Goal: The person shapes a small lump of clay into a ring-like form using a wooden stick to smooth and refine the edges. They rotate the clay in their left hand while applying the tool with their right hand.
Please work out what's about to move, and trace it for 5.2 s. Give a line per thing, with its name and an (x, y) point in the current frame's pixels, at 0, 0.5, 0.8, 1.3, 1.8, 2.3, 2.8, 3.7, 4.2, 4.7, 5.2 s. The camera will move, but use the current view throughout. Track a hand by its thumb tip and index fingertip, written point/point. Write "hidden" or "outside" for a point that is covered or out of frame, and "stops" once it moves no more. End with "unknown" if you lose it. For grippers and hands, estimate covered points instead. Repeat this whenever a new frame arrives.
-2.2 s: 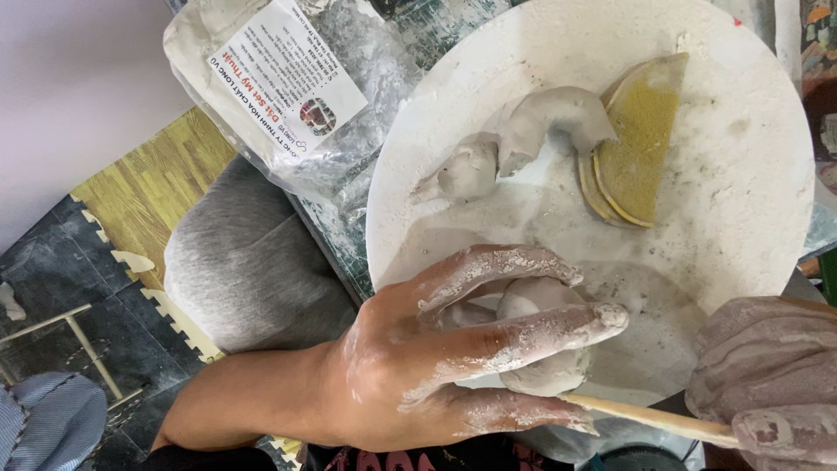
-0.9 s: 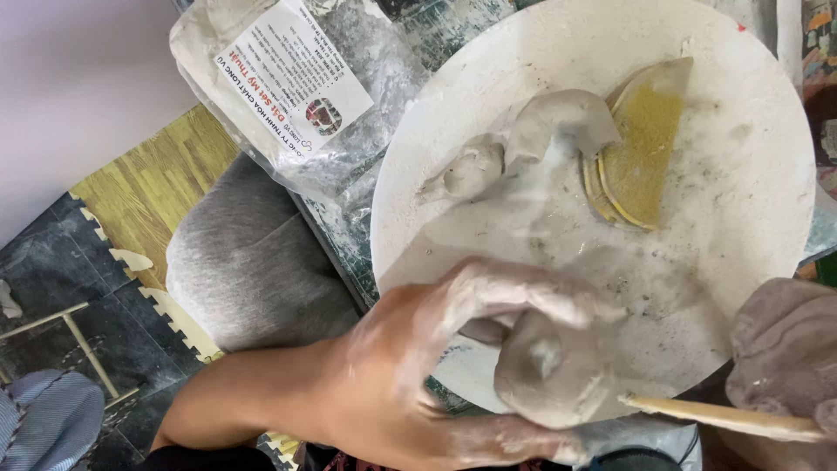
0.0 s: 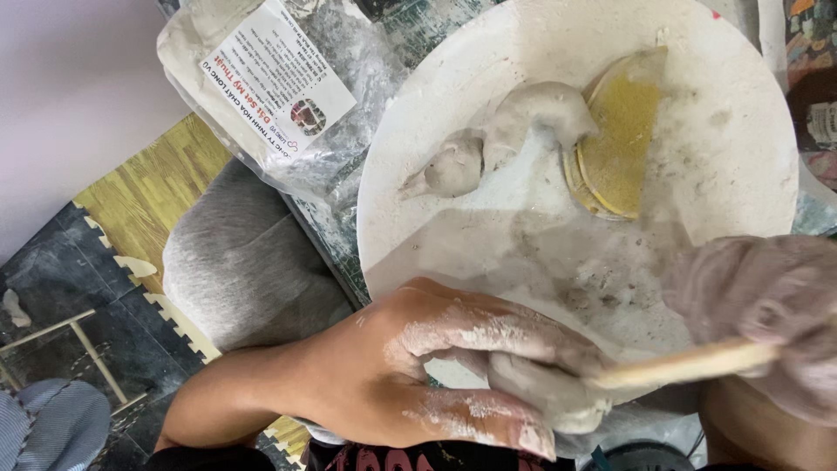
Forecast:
gray clay ring: (551, 390) (556, 397) (558, 393) (560, 412) (559, 397) (556, 388) (554, 377) (552, 373) (542, 354) (516, 300) (535, 329)
wooden sculpting stick: (719, 358) (732, 373) (720, 353) (725, 337) (736, 405) (712, 374) (710, 357) (719, 383) (774, 324) (762, 344) (741, 375)
left hand: (520, 434)/(563, 361) (512, 446)/(559, 354) (511, 446)/(562, 363) (515, 464)/(563, 375) (529, 451)/(571, 362) (527, 452)/(580, 371) (540, 448)/(578, 350) (542, 453)/(566, 346) (541, 430)/(567, 315) (512, 365)/(528, 261) (548, 431)/(560, 296)
right hand: (781, 360)/(743, 360) (772, 376)/(725, 360) (791, 357)/(731, 330) (789, 338)/(737, 329) (809, 415)/(770, 392) (768, 375)/(751, 367) (768, 359)/(730, 348) (775, 361)/(720, 334) (795, 332)/(776, 311) (781, 332)/(762, 311) (753, 364)/(726, 330)

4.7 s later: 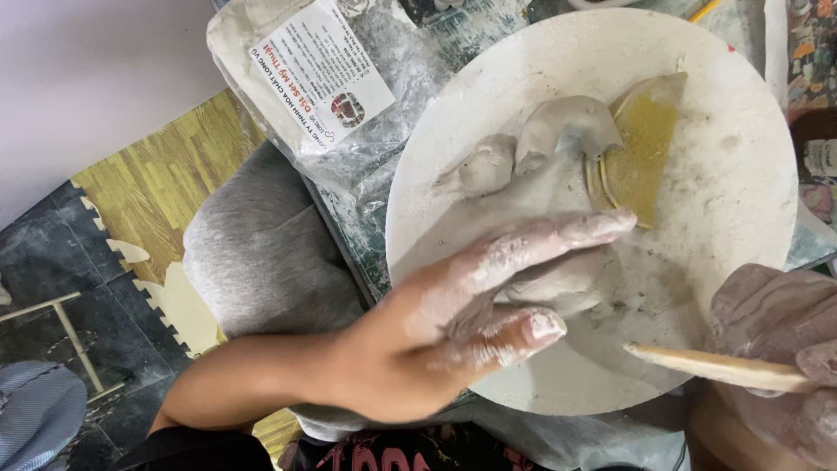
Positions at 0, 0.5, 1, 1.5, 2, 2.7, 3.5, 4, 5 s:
gray clay ring: (558, 283) (572, 313) (573, 316) (570, 305) (570, 306) (588, 345) (589, 339) (592, 340) (594, 347)
wooden sculpting stick: (748, 373) (733, 396) (732, 367) (703, 406) (712, 408) (721, 380) (706, 428) (717, 417) (736, 410)
left hand: (548, 345)/(576, 245) (576, 412)/(602, 280) (571, 395)/(597, 276) (565, 367)/(597, 285) (560, 362)/(598, 286) (559, 391)/(605, 342) (581, 411)/(612, 299) (580, 408)/(630, 304) (588, 418)/(633, 303)
right hand: (767, 362)/(750, 341) (745, 387)/(721, 352) (697, 348)/(706, 394) (696, 348)/(654, 358) (701, 369)/(661, 385) (781, 355)/(737, 362) (736, 417)/(738, 414) (744, 427)/(741, 417) (761, 424)/(764, 411)

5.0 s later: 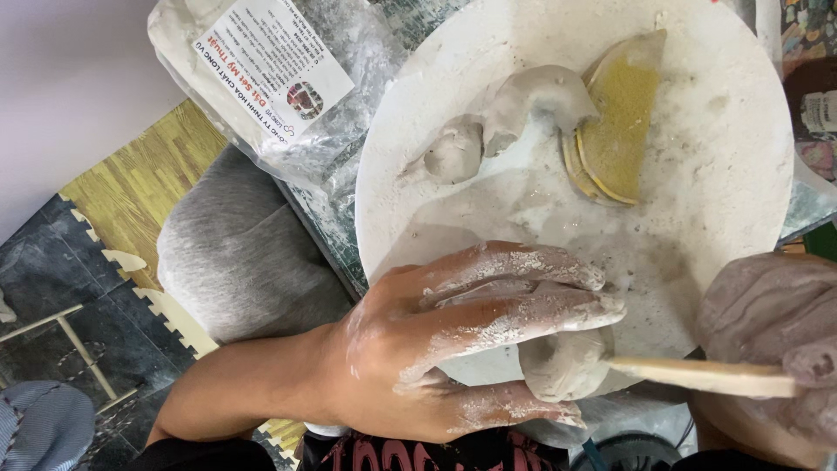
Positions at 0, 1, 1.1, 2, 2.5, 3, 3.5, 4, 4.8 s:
gray clay ring: (565, 351) (560, 340) (561, 341) (527, 342) (529, 326) (543, 331) (546, 325) (550, 328) (557, 327)
wooden sculpting stick: (735, 379) (719, 393) (730, 385) (791, 320) (672, 399) (716, 385) (700, 399) (731, 380) (706, 405)
left hand: (565, 424)/(601, 303) (545, 384)/(558, 291) (545, 385)/(564, 294) (529, 401)/(554, 299) (545, 411)/(549, 259) (556, 424)/(571, 280) (555, 416)/(595, 292) (559, 423)/(590, 293) (549, 398)/(581, 288)
right hand: (761, 392)/(764, 378) (755, 412)/(759, 386) (762, 395)/(760, 372) (815, 346)/(782, 342) (721, 413)/(694, 390) (727, 400)/(704, 380) (718, 380)/(691, 374) (731, 374)/(697, 354) (725, 391)/(699, 375)

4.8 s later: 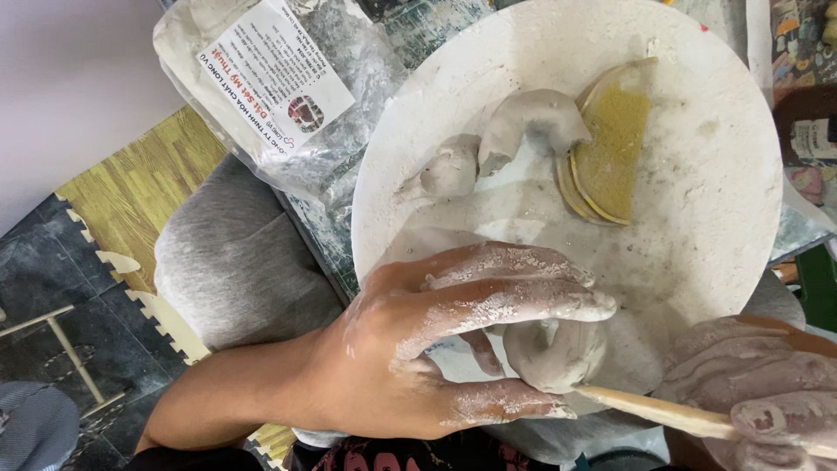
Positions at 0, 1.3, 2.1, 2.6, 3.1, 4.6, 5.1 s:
gray clay ring: (555, 344) (558, 351) (558, 406) (560, 411) (563, 417) (557, 413) (559, 409)
wooden sculpting stick: (700, 423) (717, 392) (714, 399) (705, 351) (702, 353) (712, 380) (693, 394)
left hand: (546, 414)/(578, 307) (555, 423)/(583, 320) (509, 455)/(582, 371) (505, 461)/(569, 379) outside/(580, 391) (515, 467)/(581, 370) (521, 468)/(584, 368)
right hand: (718, 409)/(694, 393) (721, 379)/(699, 353) (800, 406)/(730, 397) (750, 341)/(704, 335) (749, 366)/(703, 341) (780, 394)/(727, 372) (746, 410)/(704, 383)

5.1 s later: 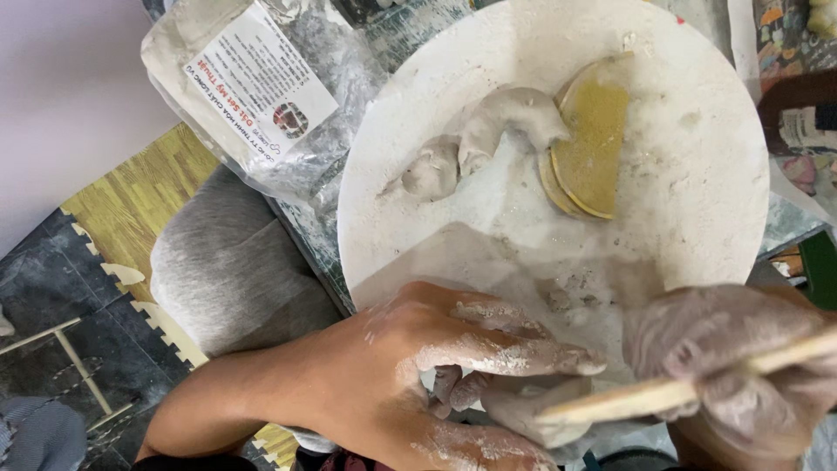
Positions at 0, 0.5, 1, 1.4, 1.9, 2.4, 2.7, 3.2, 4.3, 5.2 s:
gray clay ring: (536, 408) (555, 430) (558, 442) (562, 438) (561, 435) (561, 434) (559, 435) (554, 427) (554, 348) (562, 343)
wooden sculpting stick: (680, 390) (698, 407) (690, 373) (692, 376) (697, 412) (699, 408) (690, 402) (688, 400) (703, 394) (705, 406)
left hand: (499, 468)/(560, 367) outside/(562, 378) outside/(544, 400) outside/(547, 389) outside/(556, 379) outside/(542, 380) outside/(554, 379) outside/(564, 369) (523, 384)/(536, 283) (519, 336)/(536, 299)
right hand: (733, 404)/(690, 378) (749, 403)/(700, 380) (744, 373)/(695, 357) (730, 383)/(685, 360) (744, 405)/(698, 381) (739, 393)/(694, 377) (717, 392)/(676, 376) (719, 371)/(673, 352) (756, 375)/(717, 371) (746, 391)/(732, 393)

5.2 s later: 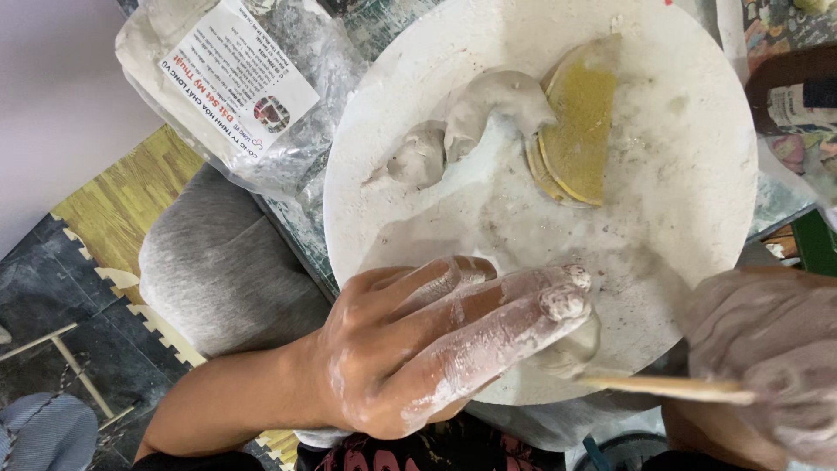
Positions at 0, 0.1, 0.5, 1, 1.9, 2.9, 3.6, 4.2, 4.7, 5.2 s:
gray clay ring: (560, 338) (561, 339) (580, 396) (572, 405) (527, 328) (534, 390) (525, 385) (519, 382) (469, 363) (509, 361)
wooden sculpting stick: (706, 390) (694, 390) (696, 435) (749, 392) (777, 373) (687, 398) (713, 410) (727, 370) (734, 283) (709, 345)
left hand: (516, 331)/(531, 294) (524, 350)/(532, 296) (549, 398)/(567, 349) (528, 412)/(558, 352) (521, 409)/(537, 290) (503, 403)/(525, 357) (490, 403)/(541, 347) (516, 385)/(551, 338) (480, 358)/(494, 312) (509, 368)/(540, 311)
right hand: (747, 374)/(733, 377) (738, 390)/(731, 396) (769, 435)/(751, 390) (810, 389)/(799, 393) (738, 321)/(731, 361) (768, 391)/(726, 375) (760, 417)/(736, 417) (767, 388)/(737, 376) (738, 346)/(736, 319) (731, 371)/(724, 331)

